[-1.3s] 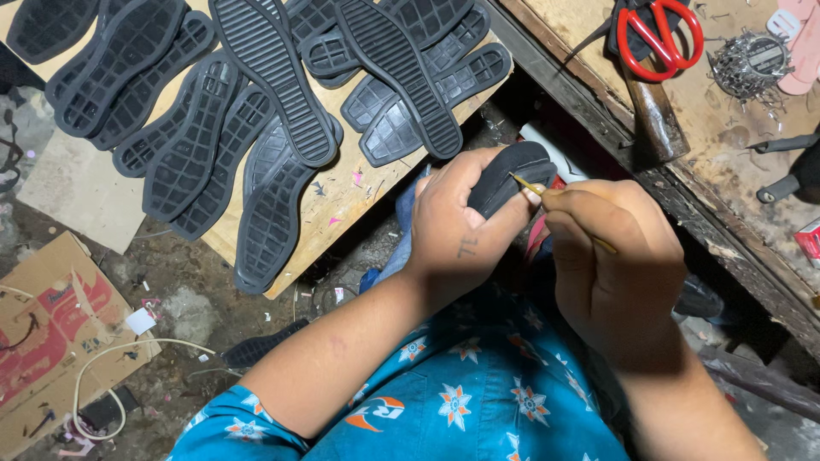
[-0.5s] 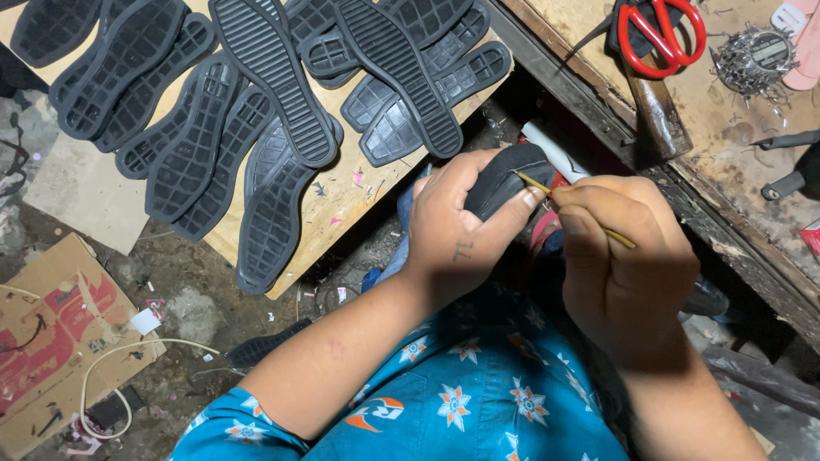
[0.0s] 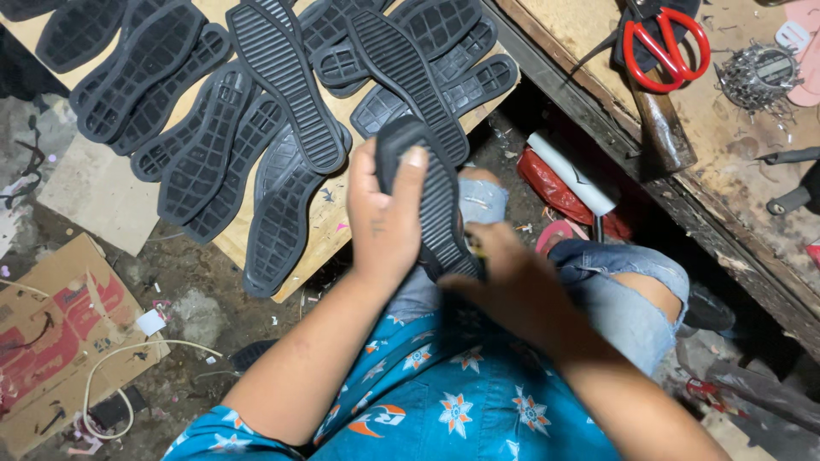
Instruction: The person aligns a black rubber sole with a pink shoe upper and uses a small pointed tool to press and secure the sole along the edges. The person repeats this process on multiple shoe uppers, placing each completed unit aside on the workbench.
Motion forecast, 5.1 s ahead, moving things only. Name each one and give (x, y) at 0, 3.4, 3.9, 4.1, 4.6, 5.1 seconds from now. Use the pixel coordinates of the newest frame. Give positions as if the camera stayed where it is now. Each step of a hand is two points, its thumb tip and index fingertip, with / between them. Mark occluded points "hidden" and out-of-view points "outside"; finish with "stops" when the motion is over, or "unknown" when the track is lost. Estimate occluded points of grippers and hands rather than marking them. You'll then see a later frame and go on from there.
black ribbed rubber sole: (434, 205) (434, 171) (434, 180) (437, 176) (444, 175) (420, 106)
black shoe upper with pink bottom: hidden hidden hidden hidden (695, 45) (551, 196)
left hand: (417, 154)/(406, 136) (499, 246)/(499, 208) (482, 247)/(492, 211) (480, 252)/(489, 220) (452, 220)/(422, 198) (432, 122)/(415, 85)

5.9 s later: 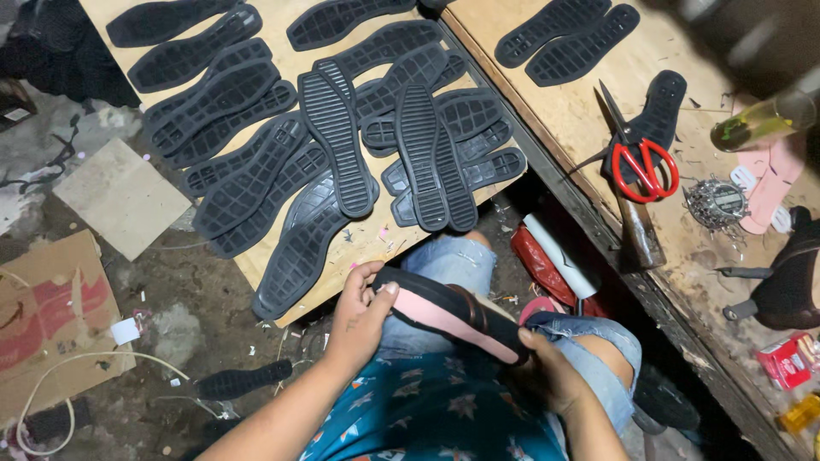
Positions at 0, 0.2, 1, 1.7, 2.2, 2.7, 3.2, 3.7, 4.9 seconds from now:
thin yellow pointed tool: hidden (520, 334) (456, 211) hidden hidden hidden (487, 304) (537, 328) hidden
black ribbed rubber sole: (420, 156) (420, 156) (420, 154) (467, 104) (615, 70) stops
black ribbed rubber sole: (450, 173) (450, 173) (447, 163) (496, 112) (636, 84) hidden hidden hidden hidden
black shoe upper with pink bottom: (451, 316) (442, 322) (444, 310) (442, 301) (441, 303) (430, 266) (428, 289) (448, 296) (448, 296)
black ribbed rubber sole: (374, 49) (374, 49) (374, 49) (374, 49) (374, 49) (374, 49) (374, 49) (374, 49) (400, 14)
left hand: (393, 288)/(387, 264) (382, 298)/(375, 274) (393, 296)/(401, 272) (393, 296)/(398, 246) (399, 321)/(398, 278) (387, 229)/(386, 206) (390, 260)/(372, 229) (399, 108)/(393, 84) outside
right hand: (519, 326)/(494, 337) (499, 330)/(497, 319) (418, 230)/(466, 198) (479, 167)/(504, 132) (642, 95)/(690, 78) (480, 287)/(465, 284) (473, 305)/(466, 297) (543, 296)/(531, 279) (549, 303)/(534, 295)

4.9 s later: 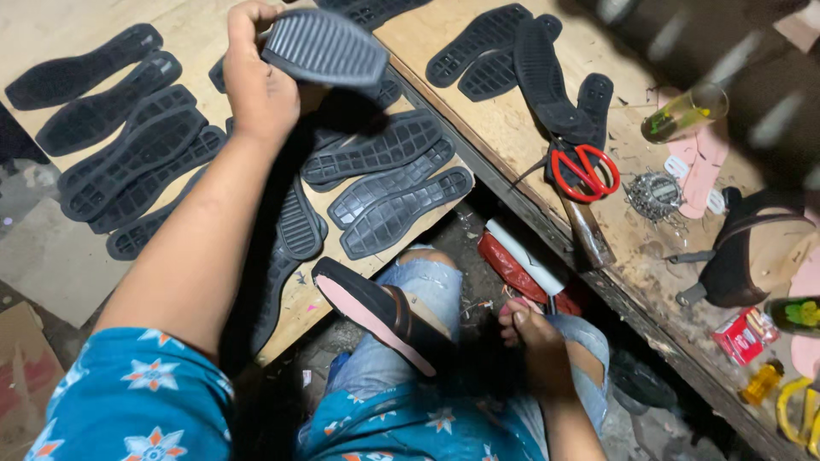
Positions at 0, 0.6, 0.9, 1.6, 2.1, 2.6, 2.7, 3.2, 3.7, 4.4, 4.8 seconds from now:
thin yellow pointed tool: hidden hidden hidden (518, 348) (508, 339) (534, 280) hidden hidden hidden (474, 321) (480, 301)
black ribbed rubber sole: (320, 49) (399, 220) (397, 247) (411, 274) (418, 291) (403, 301) (404, 299) (428, 307) (455, 300) (418, 275) (432, 262)
left hand: (278, 27)/outside (421, 247)/(412, 200) (384, 238)/(388, 209) (383, 251)/(376, 212) (399, 270)/(396, 249) (400, 271)/(401, 231) (401, 273)/(403, 245) (423, 285)/(426, 262) (423, 294)/(462, 237) (349, 187)/(367, 169) (387, 223)/(394, 179)
right hand: (519, 310)/(503, 303) (474, 300)/(468, 274) (468, 354)/(482, 305) (481, 343)/(487, 325) (471, 351)/(482, 316) (508, 259)/(500, 245) (496, 277)/(483, 261) (448, 319)/(454, 271) (486, 300)/(465, 280) (450, 336)/(440, 289) (457, 311)/(450, 270)

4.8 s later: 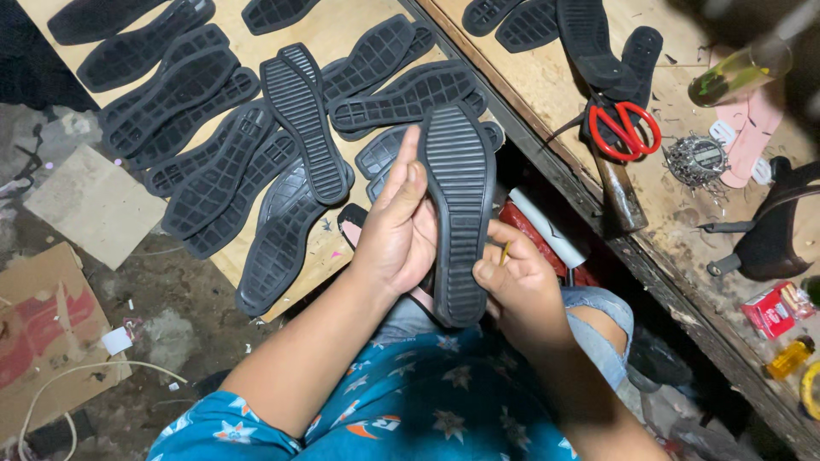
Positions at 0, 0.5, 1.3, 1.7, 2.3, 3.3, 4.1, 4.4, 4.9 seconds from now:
thin yellow pointed tool: (504, 255) (510, 224) (517, 250) (535, 228) hidden hidden (546, 302) (549, 311) (557, 321)
black shoe upper with pink bottom: (413, 292) (413, 292) (416, 270) (408, 230) (405, 241) (408, 246) (419, 213) (428, 218) (438, 218)
black ribbed rubber sole: (459, 211) (462, 215) (478, 248) (496, 213) (438, 242) (428, 236) (436, 188) (446, 190) (454, 193)
left hand: (416, 167)/(425, 127) (434, 221)/(431, 185) (404, 247)/(410, 237) (419, 214)/(407, 181) (381, 186)/(414, 173) (431, 224)/(417, 182) (460, 212)/(419, 164) (472, 217)/(427, 169) (489, 241)/(448, 190)
right hand: (480, 263)/(475, 224) (489, 226)/(474, 199) (507, 254)/(480, 227) (527, 240)/(500, 203) (466, 288)/(450, 267) (458, 288)/(451, 264) (490, 302)/(519, 243) (502, 302)/(524, 245) (502, 307)/(521, 255)

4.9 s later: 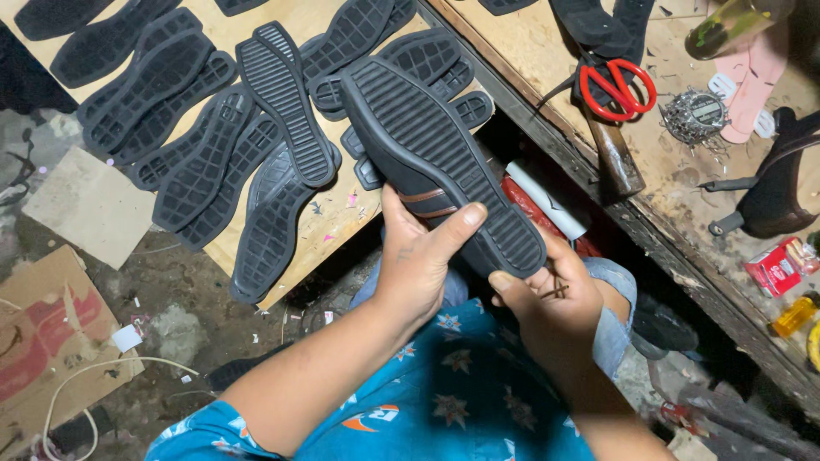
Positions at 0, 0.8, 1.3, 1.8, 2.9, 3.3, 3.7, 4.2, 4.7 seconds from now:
thin yellow pointed tool: (555, 291) hidden hidden (535, 262) hidden hidden hidden hidden (502, 241)
black shoe upper with pink bottom: (420, 190) (424, 198) (453, 193) (458, 231) (428, 182) (429, 181) (425, 182) (434, 190) (430, 207)
black ribbed rubber sole: (442, 166) (434, 180) (435, 185) (490, 200) (445, 152) (444, 155) (415, 169) (420, 179) (433, 186)
left hand: (478, 212)/(435, 164) (457, 195)/(465, 176) (463, 242)/(461, 187) (515, 285)/(460, 198) (489, 204)/(440, 157) (434, 181)/(437, 155) (444, 197)/(451, 164) (451, 221)/(455, 179) (471, 249)/(454, 182)
right hand: (498, 280)/(516, 226) (465, 293)/(512, 238) (493, 314)/(506, 270) (475, 269)/(514, 225) (474, 273)/(510, 215) (475, 277)/(513, 216) (479, 301)/(516, 239) (563, 292)/(557, 254) (509, 287)/(515, 263)

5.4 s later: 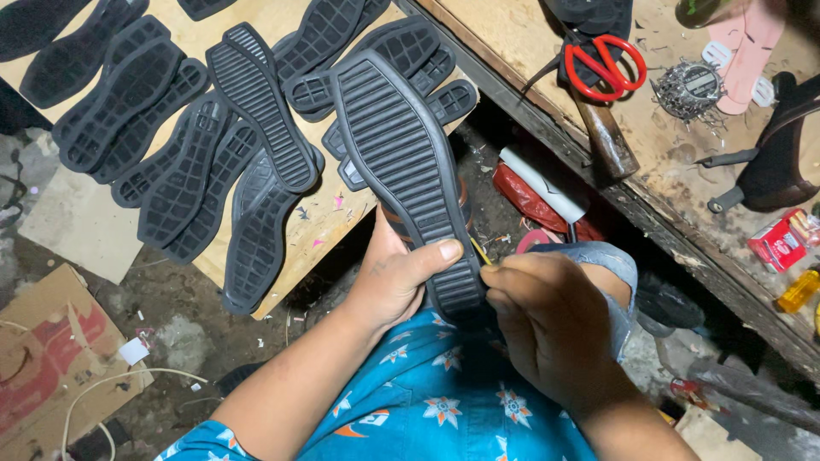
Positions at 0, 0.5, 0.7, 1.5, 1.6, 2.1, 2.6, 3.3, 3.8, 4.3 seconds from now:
thin yellow pointed tool: (483, 255) (545, 214) (541, 219) (520, 237) (515, 241) (501, 247) (471, 242) (466, 247) (489, 232) (478, 221)
black shoe upper with pink bottom: (410, 207) (407, 163) (406, 160) (396, 156) (394, 156) (392, 153) (386, 154) (382, 153) (423, 188) (432, 192)
black ribbed rubber sole: (410, 183) (432, 149) (430, 147) (421, 142) (420, 140) (413, 134) (403, 128) (399, 130) (447, 153) (462, 158)
left hand: (457, 248)/(440, 179) (457, 178)/(449, 148) (457, 171)/(449, 148) (448, 163)/(438, 143) (447, 164)/(435, 140) (450, 158)/(429, 137) (448, 157)/(406, 131) (442, 159)/(397, 136) (479, 216)/(423, 156) (490, 223)/(429, 151)
right hand: (492, 294)/(492, 278) (524, 212)/(516, 211) (521, 215)/(515, 216) (509, 232)/(504, 232) (506, 236)/(501, 234) (487, 251)/(488, 241) (464, 262)/(462, 236) (474, 272)/(474, 255) (493, 253)/(487, 227) (489, 249)/(486, 228)

